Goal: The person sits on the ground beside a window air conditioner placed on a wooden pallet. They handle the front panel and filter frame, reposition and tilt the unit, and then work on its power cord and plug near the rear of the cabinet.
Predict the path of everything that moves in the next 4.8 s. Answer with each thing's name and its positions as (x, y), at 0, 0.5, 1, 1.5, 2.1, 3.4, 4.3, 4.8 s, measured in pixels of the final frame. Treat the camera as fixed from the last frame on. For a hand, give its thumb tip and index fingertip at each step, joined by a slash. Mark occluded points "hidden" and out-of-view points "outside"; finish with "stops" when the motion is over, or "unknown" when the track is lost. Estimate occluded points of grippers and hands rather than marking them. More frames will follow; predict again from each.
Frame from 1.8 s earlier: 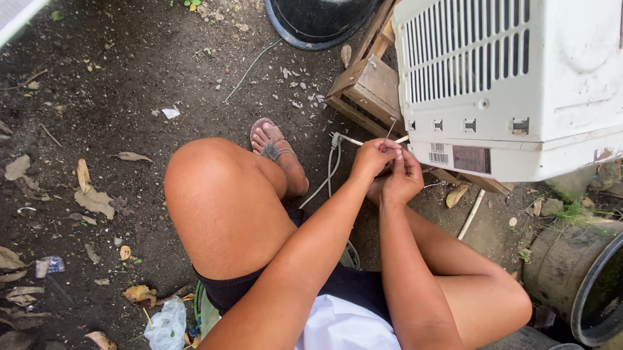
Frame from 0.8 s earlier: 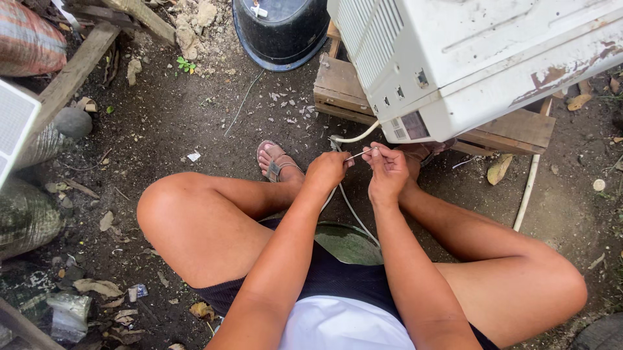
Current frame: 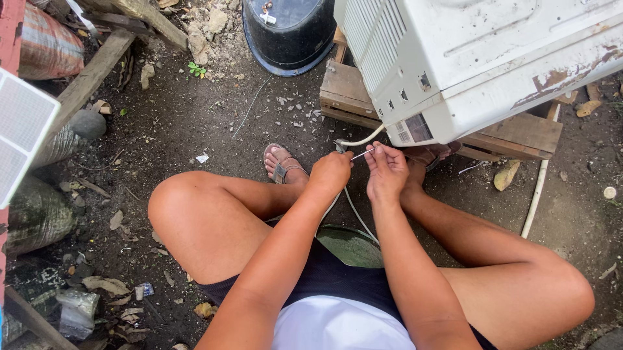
red-handled screwdriver: (353, 157) (360, 155) (370, 150) (369, 148) (366, 146) (364, 149) (351, 139) (368, 153)
left hand: (352, 163)/(350, 159) (362, 164)/(357, 156) (365, 157)/(369, 149) (366, 151)/(370, 150) (368, 148)/(367, 144) (91, 177)/(131, 169) (329, 163)/(326, 151) (364, 140)/(370, 155)
right hand: (379, 139)/(382, 137) (387, 132)/(392, 135) (392, 126)/(395, 125) (390, 128)/(394, 132) (380, 126)/(378, 124) (386, 129)/(380, 127) (380, 118)/(375, 117) (379, 120)/(370, 114)

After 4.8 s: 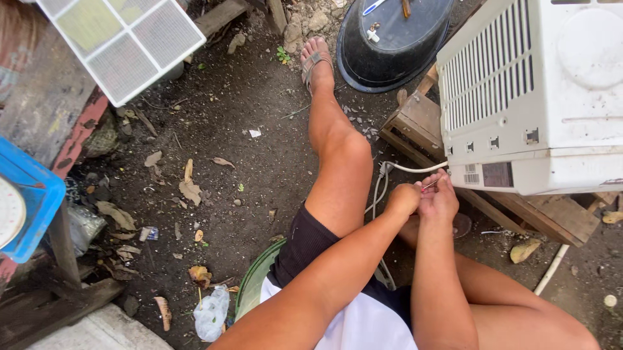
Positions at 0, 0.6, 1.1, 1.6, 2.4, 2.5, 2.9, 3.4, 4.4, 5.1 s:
red-handled screwdriver: (422, 189) (420, 172) (421, 176) (423, 181) (421, 179) (420, 179) (422, 176) (422, 183) (423, 178) (425, 176)
left hand: (422, 177)/(421, 191) (422, 166)/(415, 168) (424, 166)/(414, 173) (429, 173)/(418, 188) (430, 177)/(423, 170) (428, 177)/(415, 182) (426, 177)/(418, 173) (432, 181)/(423, 192) (433, 180)/(423, 173) (433, 176)/(423, 172)

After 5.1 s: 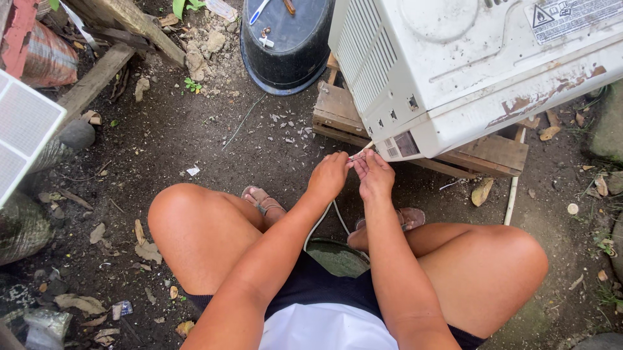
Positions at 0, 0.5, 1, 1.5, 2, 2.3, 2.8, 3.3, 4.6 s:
red-handled screwdriver: (350, 159) (350, 165) (351, 166) (356, 161) (360, 156) (362, 155) (361, 158) (362, 157) (356, 159)
left hand: (356, 157)/(348, 156) (360, 157)/(353, 165) (357, 153)/(353, 173) (359, 164)/(349, 163) (368, 153)/(360, 164) (369, 156)/(360, 160) (368, 153)/(362, 165) (368, 159)/(359, 161) (370, 144)/(361, 154)
right hand: (370, 139)/(362, 138) (370, 141)/(362, 141) (371, 139)/(362, 139) (364, 145)/(353, 149) (448, 110)/(445, 95) (432, 61)/(439, 56) (425, 62)/(437, 56) (429, 59)/(441, 55) (382, 175)/(381, 182)

